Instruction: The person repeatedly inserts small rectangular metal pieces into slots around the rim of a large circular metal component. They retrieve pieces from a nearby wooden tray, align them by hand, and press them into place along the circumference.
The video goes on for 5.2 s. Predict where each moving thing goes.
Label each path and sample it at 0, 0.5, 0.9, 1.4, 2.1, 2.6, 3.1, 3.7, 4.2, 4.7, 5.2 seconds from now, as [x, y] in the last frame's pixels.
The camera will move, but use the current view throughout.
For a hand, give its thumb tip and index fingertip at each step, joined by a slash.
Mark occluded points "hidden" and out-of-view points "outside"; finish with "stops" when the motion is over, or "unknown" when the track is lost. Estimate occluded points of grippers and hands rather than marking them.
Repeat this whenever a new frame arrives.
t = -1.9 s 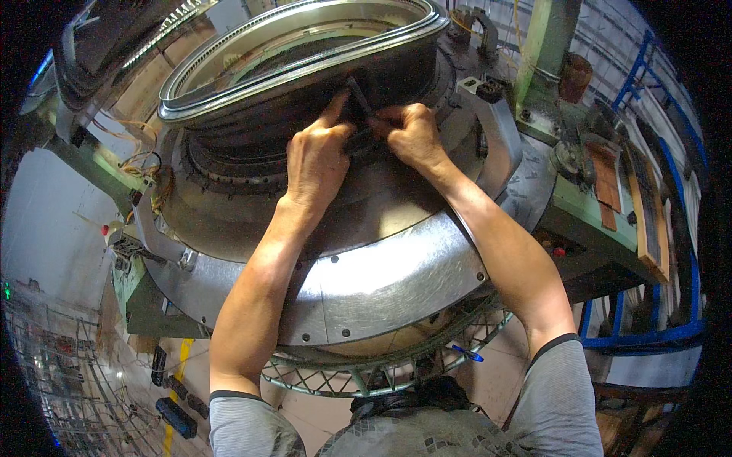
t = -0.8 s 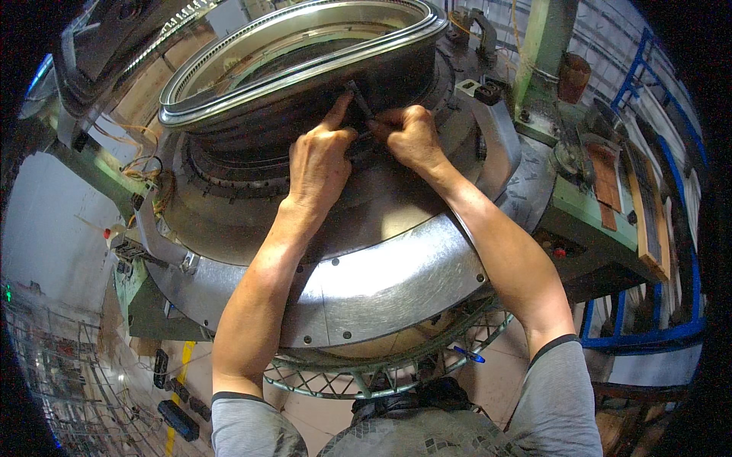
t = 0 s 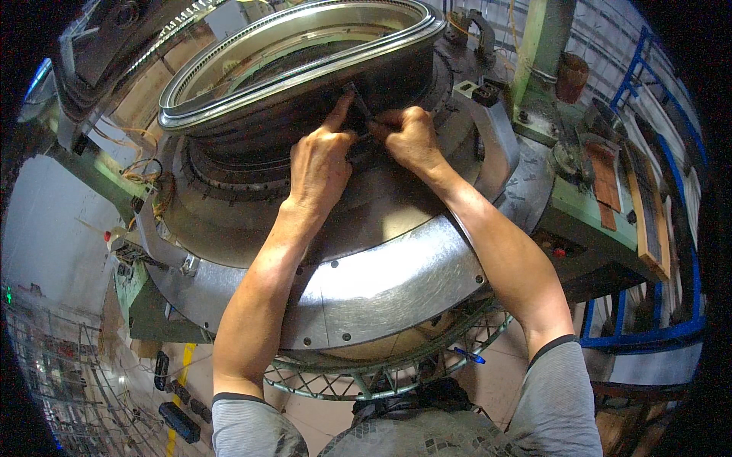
small rectangular metal piece: [360, 101] [361, 101] [361, 102] [362, 105] [369, 118] hidden hidden hidden hidden hidden hidden
small rectangular metal piece: hidden hidden hidden hidden hidden hidden hidden hidden [343, 97] [372, 94] [368, 95]
left hand: [335, 152]/[351, 142] [336, 151]/[355, 140] [336, 151]/[355, 140] [331, 143]/[350, 101] [338, 144]/[339, 146] [330, 132]/[337, 131] [324, 138]/[339, 124] [319, 116]/[319, 104] [356, 115]/[352, 112] [356, 112]/[354, 106] [347, 141]/[362, 127]
right hand: [372, 125]/[373, 120] [373, 125]/[375, 120] [384, 130]/[374, 122] [368, 130]/[374, 124] [386, 147]/[388, 149] [354, 114]/[371, 113] [352, 91]/[357, 100] [365, 92]/[351, 90] [361, 132]/[358, 126] [378, 120]/[379, 125] [387, 120]/[384, 113]

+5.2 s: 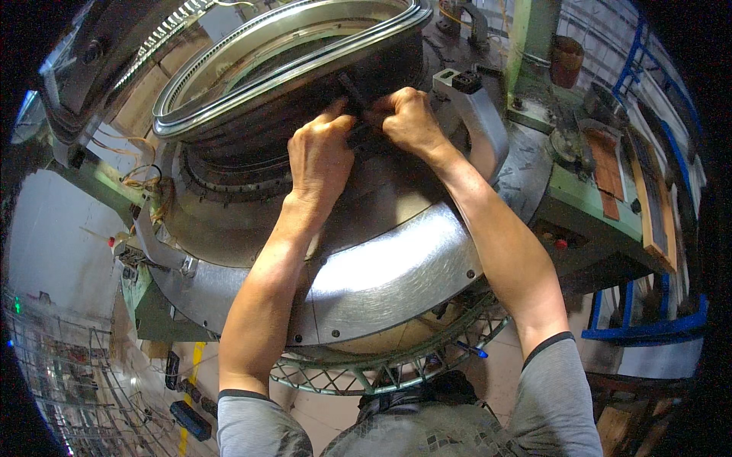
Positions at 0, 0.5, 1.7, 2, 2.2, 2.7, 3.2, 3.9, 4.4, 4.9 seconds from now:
left hand: [334, 138]/[348, 123] [337, 144]/[347, 130] [336, 142]/[348, 132] [336, 141]/[350, 132] [337, 140]/[351, 131] [338, 143]/[351, 134] [338, 141]/[351, 134] [330, 135]/[338, 112] [331, 130]/[344, 85] [343, 125]/[344, 129]
right hand: [376, 114]/[372, 107] [375, 115]/[372, 107] [375, 114]/[376, 108] [375, 113]/[376, 106] [376, 114]/[375, 106] [380, 114]/[374, 107] [377, 113]/[375, 105] [373, 118]/[370, 114] [379, 135]/[379, 130] [381, 128]/[385, 127]

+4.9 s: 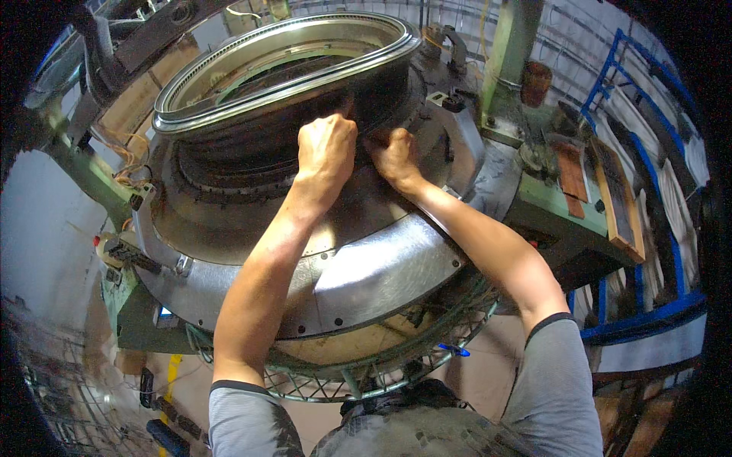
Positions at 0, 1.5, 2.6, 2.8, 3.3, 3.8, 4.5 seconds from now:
small rectangular metal piece: hidden [320, 116] [349, 106] [347, 107] [357, 102] stops
left hand: [341, 136]/[341, 140] [331, 132]/[327, 121] [355, 122]/[354, 116] [357, 124]/[352, 117] [357, 137]/[362, 125] [362, 140]/[362, 128] [360, 151]/[364, 132]
right hand: [370, 142]/[373, 142] [367, 155]/[368, 151] [368, 141]/[365, 148] [363, 141]/[364, 148] [373, 126]/[365, 131] [383, 128]/[369, 127] [376, 123]/[369, 122]

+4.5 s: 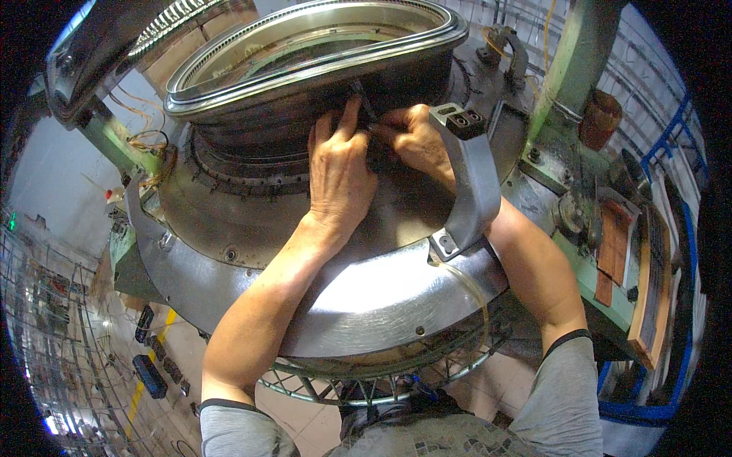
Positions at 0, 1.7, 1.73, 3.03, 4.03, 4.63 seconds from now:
left hand: [359, 160]/[366, 138] [359, 163]/[369, 136] [360, 163]/[370, 137] [343, 157]/[345, 151] [346, 147]/[347, 150] [341, 142]/[348, 133]
right hand: [381, 130]/[378, 126] [390, 133]/[388, 124] [390, 132]/[388, 123] [372, 142]/[370, 143] [373, 143]/[376, 143] [361, 98]/[384, 94]

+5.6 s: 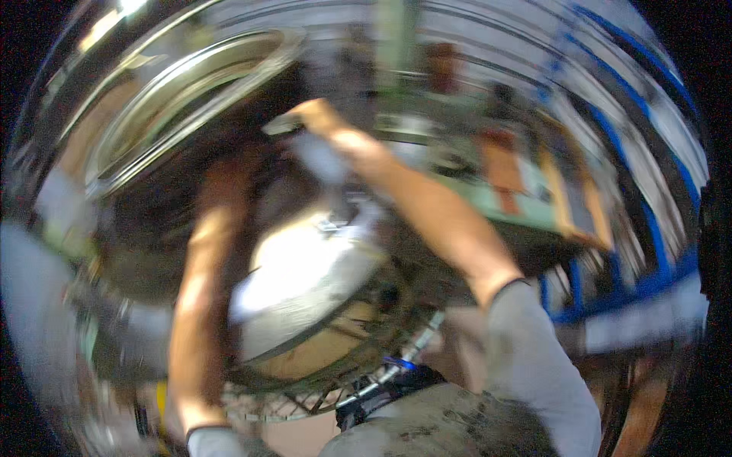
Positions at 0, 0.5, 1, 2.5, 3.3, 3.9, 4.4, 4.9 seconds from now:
thick stack of thin metal pieces: hidden hidden hidden [558, 165] [421, 444] [390, 450] [388, 432] [393, 421]
left hand: [249, 163]/[252, 155] [148, 241]/[149, 210] [396, 216]/[400, 190] [552, 156]/[556, 154] [436, 451]/[439, 435] outside/[387, 444] [402, 445]/[380, 429] [409, 432]/[385, 414]
right hand: [283, 126]/[280, 126] [554, 170]/[547, 167] [558, 153]/[554, 146] [585, 178]/[584, 172] [410, 439]/[402, 431] [376, 439]/[367, 432] [373, 423]/[363, 416] [382, 410]/[371, 400]

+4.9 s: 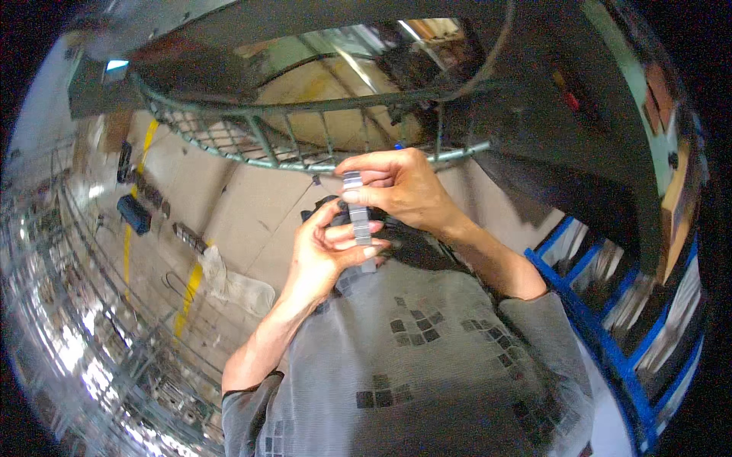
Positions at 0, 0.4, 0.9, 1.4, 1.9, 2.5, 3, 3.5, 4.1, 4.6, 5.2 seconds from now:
blue air blow gun: [399, 147] [409, 159] [329, 216] [236, 216] [241, 211] [266, 194] [383, 159] [357, 155] stops
thick stack of thin metal pieces: [359, 217] [279, 179] [185, 175] [165, 171] [159, 158] [158, 130] [205, 132] [160, 128] [144, 104] [136, 120] [128, 126]
left hand: [369, 245]/[355, 201] [296, 206]/[287, 169] [198, 195]/[179, 152] [178, 187]/[155, 160] [172, 169]/[153, 148] [178, 144]/[167, 126] [217, 157]/[211, 129] [165, 160]/[173, 136] [137, 109]/[152, 95] [130, 136]/[142, 117] [124, 139]/[137, 122]
right hand: [355, 190]/[350, 169] [400, 175]/[422, 161] [309, 214]/[315, 208] [216, 230]/[238, 231] [218, 220]/[243, 226] [241, 200]/[267, 204] [372, 172]/[394, 153] [146, 114]/[158, 116] [145, 83]/[156, 77] [132, 93]/[151, 96] [123, 97]/[140, 102]

